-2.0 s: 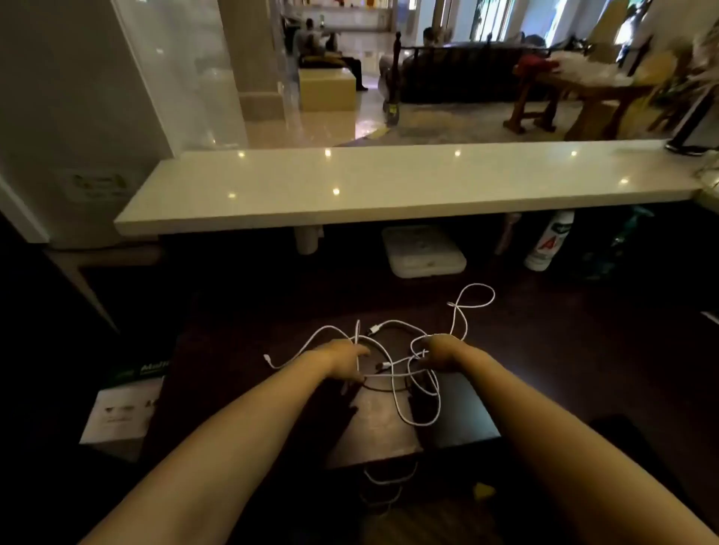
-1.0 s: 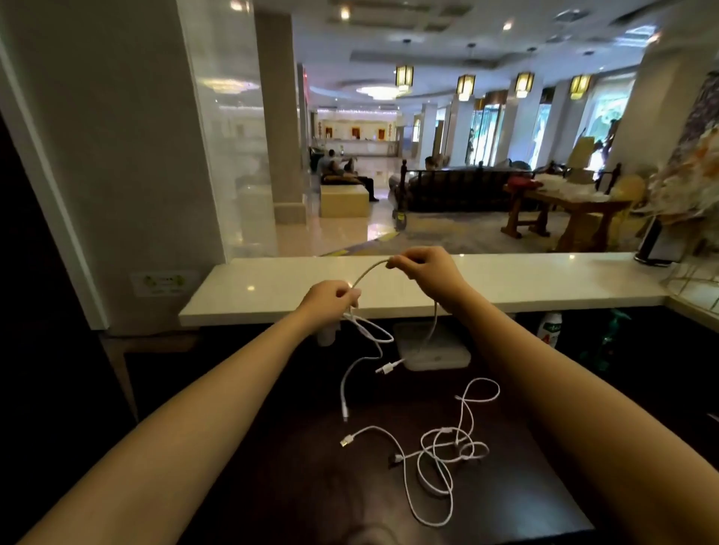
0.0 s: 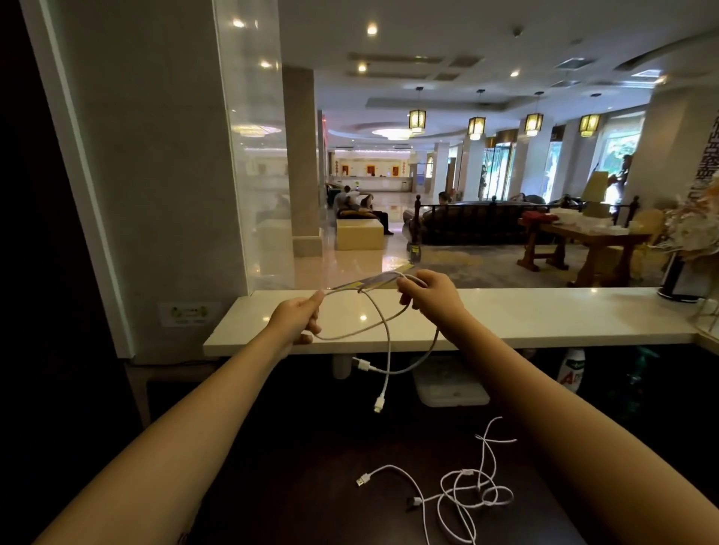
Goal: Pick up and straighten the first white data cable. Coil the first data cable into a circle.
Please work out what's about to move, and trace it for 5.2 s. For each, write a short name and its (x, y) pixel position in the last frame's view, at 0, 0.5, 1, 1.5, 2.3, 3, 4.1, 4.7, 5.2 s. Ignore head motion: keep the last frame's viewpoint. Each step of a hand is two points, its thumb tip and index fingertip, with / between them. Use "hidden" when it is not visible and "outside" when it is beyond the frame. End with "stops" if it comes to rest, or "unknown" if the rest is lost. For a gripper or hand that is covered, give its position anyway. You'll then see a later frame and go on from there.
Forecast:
white data cable: (379, 315) (377, 322) (378, 342) (404, 349) (416, 348) (413, 338) (381, 277) (336, 267) (359, 272)
left hand: (324, 289)/(321, 313) (324, 340)/(325, 300) (308, 349)/(314, 365) (353, 330)/(357, 335) (381, 264)/(388, 271) (339, 184)/(367, 183) (335, 221)/(340, 234) (308, 194)/(329, 189) (331, 222)/(338, 242)
right hand: (399, 277)/(398, 291) (387, 277)/(382, 286) (395, 275)/(382, 289) (405, 268)/(393, 272) (418, 253)/(431, 272) (411, 278)/(400, 300) (374, 215)/(379, 245) (348, 289)/(350, 301) (340, 230)/(360, 212)

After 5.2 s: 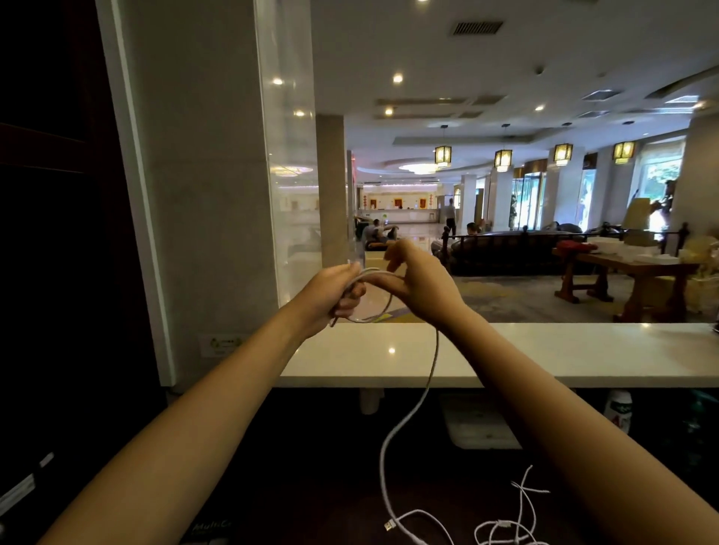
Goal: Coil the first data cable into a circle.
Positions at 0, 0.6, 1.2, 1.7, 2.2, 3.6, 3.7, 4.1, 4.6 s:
white data cable: (384, 310) (374, 308) (374, 332) (371, 323) (368, 299) (360, 335) (357, 340) (353, 347) (358, 335)
left hand: (359, 264)/(365, 282) (360, 258)/(365, 275) (350, 288)/(368, 305) (345, 282)/(355, 291) (332, 267)/(344, 274) (336, 300)/(349, 316) (332, 303)/(347, 319) (333, 318)/(354, 330) (332, 305)/(358, 317)
right hand: (366, 272)/(385, 255) (370, 290)/(363, 296) (374, 287)/(375, 308) (388, 289)/(384, 299) (393, 309)/(379, 323) (376, 294)/(357, 325) (364, 315)/(356, 330) (379, 319)/(373, 329) (399, 312)/(383, 321)

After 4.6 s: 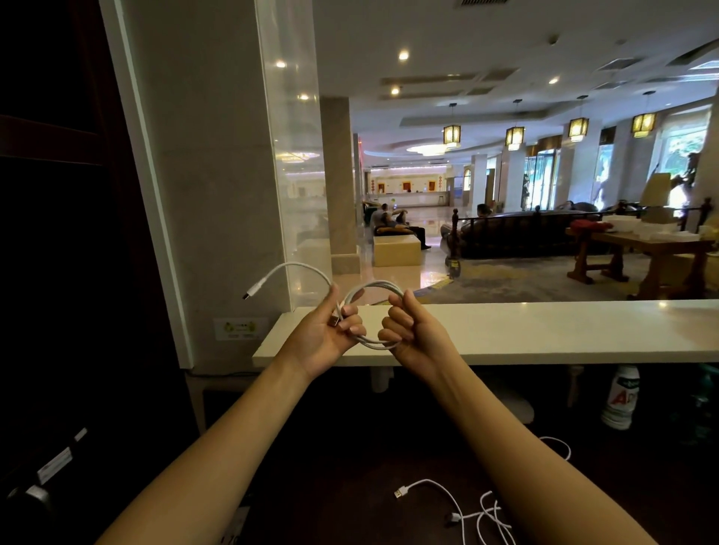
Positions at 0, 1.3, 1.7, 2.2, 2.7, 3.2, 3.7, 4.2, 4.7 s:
white data cable: (364, 312) (366, 312) (369, 307) (368, 313) (367, 323) (360, 330) (353, 323) (345, 328) (355, 334)
left hand: (338, 285)/(364, 296) (375, 303)/(350, 335) (350, 284)/(365, 296) (343, 278)/(352, 298) (344, 305)/(348, 318) (350, 295)/(358, 314) (338, 297)/(343, 303) (335, 300)/(335, 300) (342, 316)/(331, 300)
right hand: (403, 290)/(387, 299) (372, 277)/(364, 294) (385, 275)/(379, 290) (376, 302)/(377, 312) (395, 275)/(378, 291) (372, 310)/(374, 320) (367, 317)/(362, 317) (360, 327)/(351, 328) (365, 344)/(357, 341)

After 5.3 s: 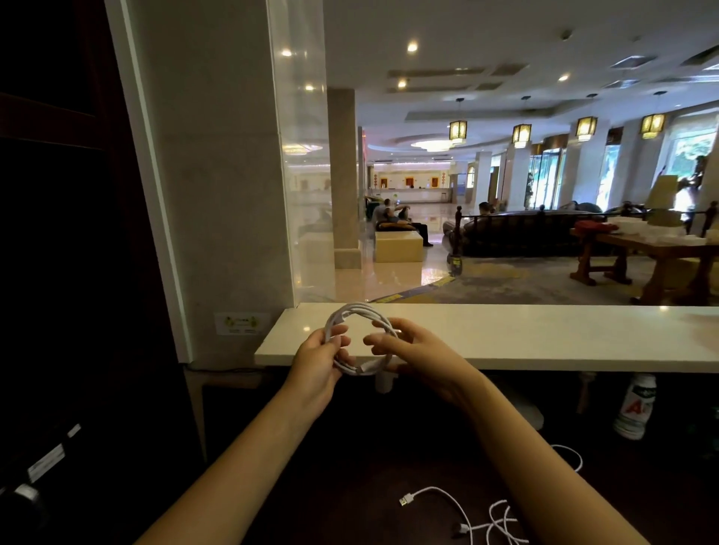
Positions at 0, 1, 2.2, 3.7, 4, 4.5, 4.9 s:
white data cable: (359, 339) (382, 384) (375, 378) (386, 361) (372, 356) (367, 368) (374, 365)
left hand: (338, 338)/(351, 328) (365, 358)/(370, 359) (368, 344)/(370, 356) (368, 324)/(399, 328) (345, 320)/(372, 329) (335, 330)/(354, 346) (334, 343)/(362, 344)
right hand: (369, 333)/(367, 325) (402, 373)/(394, 368) (397, 347)/(381, 356) (425, 288)/(405, 305) (412, 311)/(392, 333) (387, 332)/(370, 346) (400, 327)/(383, 339)

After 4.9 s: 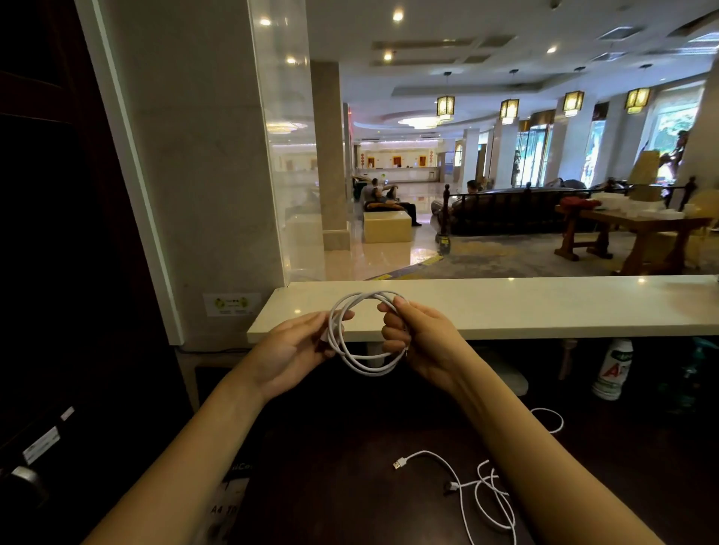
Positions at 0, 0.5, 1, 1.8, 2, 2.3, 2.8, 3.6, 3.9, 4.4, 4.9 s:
white data cable: (367, 334) (363, 345) (358, 325) (369, 322) (373, 326) (374, 334) (368, 338) (366, 331) (362, 330) (364, 315) (358, 305)
left hand: (327, 315)/(355, 314) (301, 283)/(321, 284) (324, 325)/(348, 321) (346, 306)/(360, 305) (352, 306)/(375, 304) (348, 315)/(351, 322) (353, 302)/(370, 305) (349, 291)/(362, 301) (340, 289)/(352, 300) (342, 280)/(355, 292) (335, 261)/(351, 267)
right hand: (392, 296)/(376, 309) (375, 325)/(363, 339) (386, 297)/(375, 306) (397, 288)/(375, 296) (411, 280)/(388, 286) (427, 277)/(405, 285) (391, 325)/(382, 339) (390, 313)/(374, 314) (379, 307)/(361, 311) (364, 313)/(353, 301) (361, 319)/(340, 298)

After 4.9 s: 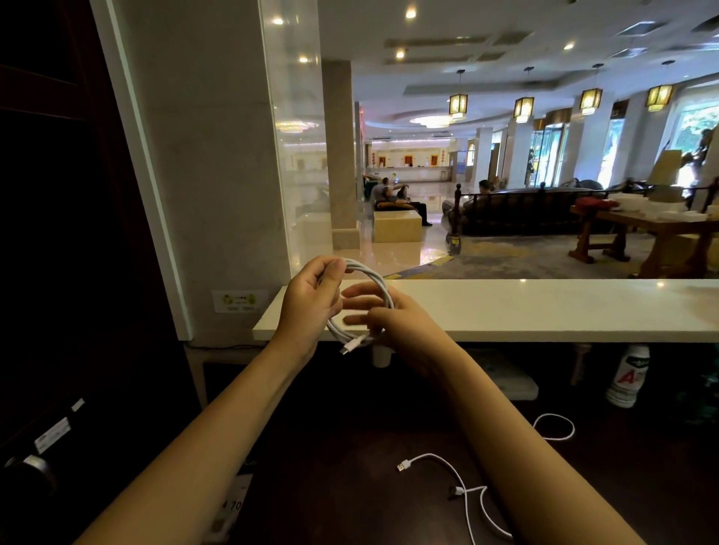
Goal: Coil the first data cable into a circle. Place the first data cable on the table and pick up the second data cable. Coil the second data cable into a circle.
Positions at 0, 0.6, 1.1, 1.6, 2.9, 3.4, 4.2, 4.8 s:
white data cable: (358, 303) (345, 361) (341, 481) (335, 520) hidden (340, 498) stops
white data cable: (474, 494) (474, 494) (474, 494) (474, 494) (496, 465) (526, 334) (453, 219) (415, 299)
left hand: (339, 259)/(355, 265) (322, 351)/(330, 345) (321, 484)/(326, 480) (314, 516)/(309, 509) (432, 430)/(438, 440) (421, 201)/(437, 205) (365, 161)/(371, 178) (368, 232)/(371, 261)
right hand: (364, 318)/(343, 296) (363, 348)/(356, 358) (364, 491)/(355, 485) (355, 525)/(356, 506) (477, 453)/(483, 453) (494, 276)/(485, 296) (425, 205)/(419, 227) (367, 249)/(376, 248)

